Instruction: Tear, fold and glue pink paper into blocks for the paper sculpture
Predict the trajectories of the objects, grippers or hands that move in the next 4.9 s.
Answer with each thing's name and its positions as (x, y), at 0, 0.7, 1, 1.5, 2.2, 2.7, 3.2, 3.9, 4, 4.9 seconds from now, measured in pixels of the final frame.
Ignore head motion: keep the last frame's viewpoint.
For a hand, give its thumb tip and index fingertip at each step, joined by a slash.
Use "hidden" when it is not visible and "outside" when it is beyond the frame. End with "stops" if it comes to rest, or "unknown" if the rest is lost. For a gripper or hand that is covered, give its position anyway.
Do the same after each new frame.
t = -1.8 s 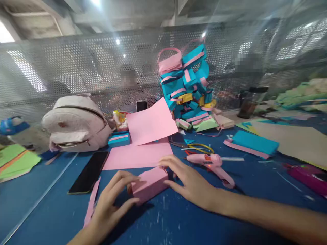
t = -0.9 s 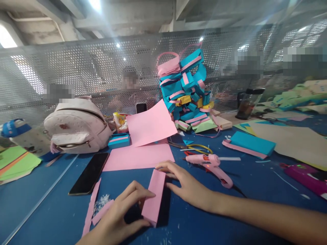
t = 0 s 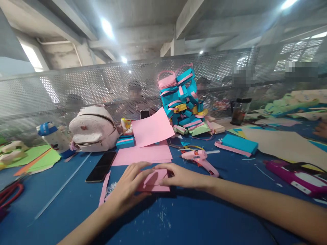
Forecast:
pink paper box: (155, 180) (150, 150) stops
pink paper sheet with a ragged edge: (152, 129) (152, 129) (151, 128) (151, 129) (146, 83) (131, 186) (173, 180) (171, 191) (170, 192) (159, 213)
left hand: (149, 189)/(155, 171) (154, 144)/(153, 137) (169, 134)/(168, 127) (173, 136)/(170, 130) (150, 102)/(158, 85) (183, 196)/(198, 159) (157, 146)/(145, 101) (155, 161)/(154, 147) (152, 164)/(152, 150) (147, 182)/(149, 179)
right hand: (160, 183)/(151, 170) (177, 197)/(160, 188) (179, 199)/(163, 199) (179, 202)/(165, 204) (180, 207)/(165, 210) (188, 220)/(155, 169) (208, 139)/(195, 121) (197, 156)/(186, 142) (199, 159)/(187, 148) (206, 171)/(208, 166)

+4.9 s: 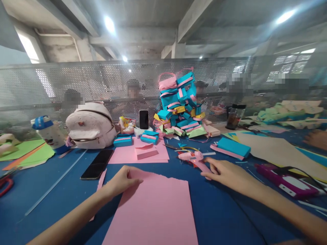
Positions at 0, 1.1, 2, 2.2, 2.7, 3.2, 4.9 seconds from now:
pink paper sheet with a ragged edge: (154, 211) (159, 206) (162, 203) (172, 210) (170, 216) (166, 202) (160, 196)
pink hot glue gun: (196, 159) (194, 152) (198, 154) stops
left hand: (144, 180)/(146, 178) (146, 181)/(150, 176) (146, 171)/(146, 170) (149, 173)/(150, 168) (154, 177)/(157, 182) (162, 200)/(162, 176) (148, 213)/(152, 182)
right hand: (202, 172)/(204, 167) (191, 157)/(200, 166) (195, 166)/(191, 160) (176, 171)/(170, 163) (171, 172)/(163, 174) (171, 198)/(165, 178) (175, 195)/(163, 173)

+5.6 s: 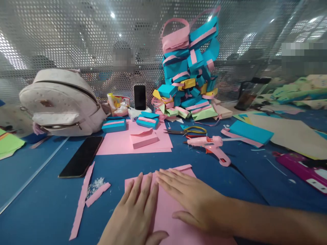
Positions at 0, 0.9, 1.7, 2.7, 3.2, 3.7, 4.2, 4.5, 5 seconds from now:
pink paper sheet with a ragged edge: (166, 214) (168, 215) (168, 213) (175, 205) (175, 212) (179, 223) outside outside outside
left hand: (170, 232)/(158, 184) (156, 230)/(145, 188) (154, 227)/(146, 188) (185, 233)/(180, 182) (166, 173)/(173, 176) (166, 174)/(163, 171) (152, 188)/(155, 199) (130, 203)/(132, 212) (138, 192)/(140, 170)
right hand: (174, 217)/(157, 181) (157, 192)/(150, 175) (174, 175)/(167, 171) (192, 173)/(181, 166) (194, 168)/(187, 166) (175, 166)/(176, 169) (188, 179)/(190, 184) (196, 179)/(202, 185) (191, 176)/(193, 180)

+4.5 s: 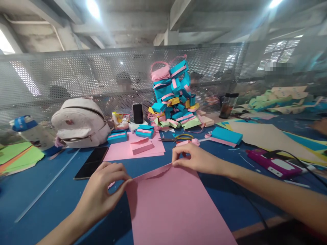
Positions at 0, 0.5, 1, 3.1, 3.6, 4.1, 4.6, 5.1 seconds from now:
pink paper sheet with a ragged edge: (174, 208) (170, 207) (174, 214) (189, 225) (187, 218) (203, 222) (199, 219) (181, 197)
left hand: (131, 177)/(132, 185) (136, 171)/(137, 161) (146, 177)/(149, 186) (144, 191)/(158, 201) unknown
right hand: (173, 164)/(176, 167) (171, 163)/(173, 165) (157, 174)/(156, 177) (164, 179)/(168, 190) (164, 183)/(163, 186) (163, 181)/(166, 186) (156, 175)/(165, 178) (152, 161)/(157, 164)

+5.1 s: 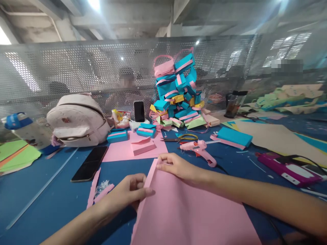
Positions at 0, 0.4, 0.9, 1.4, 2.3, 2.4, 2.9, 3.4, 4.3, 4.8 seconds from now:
pink paper sheet with a ragged edge: (189, 210) (174, 207) (174, 219) (171, 211) (168, 206) (170, 208) (170, 207) (171, 207) (173, 216) (174, 216)
right hand: (155, 166)/(160, 169) (169, 156)/(178, 159) (160, 176)/(160, 176) (156, 172)/(153, 176) (162, 169)/(162, 172) (162, 169)/(162, 172) (166, 171)/(165, 173) (189, 166)/(183, 166) (164, 184)/(160, 169) (151, 190)/(142, 177)

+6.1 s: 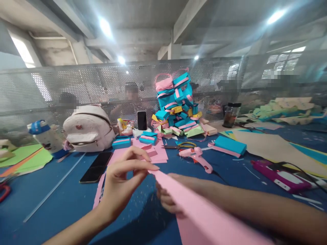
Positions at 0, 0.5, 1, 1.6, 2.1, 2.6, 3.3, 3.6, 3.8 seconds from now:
pink paper sheet with a ragged edge: (207, 214) (201, 215) (194, 204) (184, 198) (183, 195) stops
left hand: (151, 166)/(158, 170) (156, 180)/(155, 186) (155, 179)/(151, 189) (150, 175)/(148, 183) (150, 175)/(146, 185) (151, 177)/(147, 186) (151, 181)/(147, 189) stops

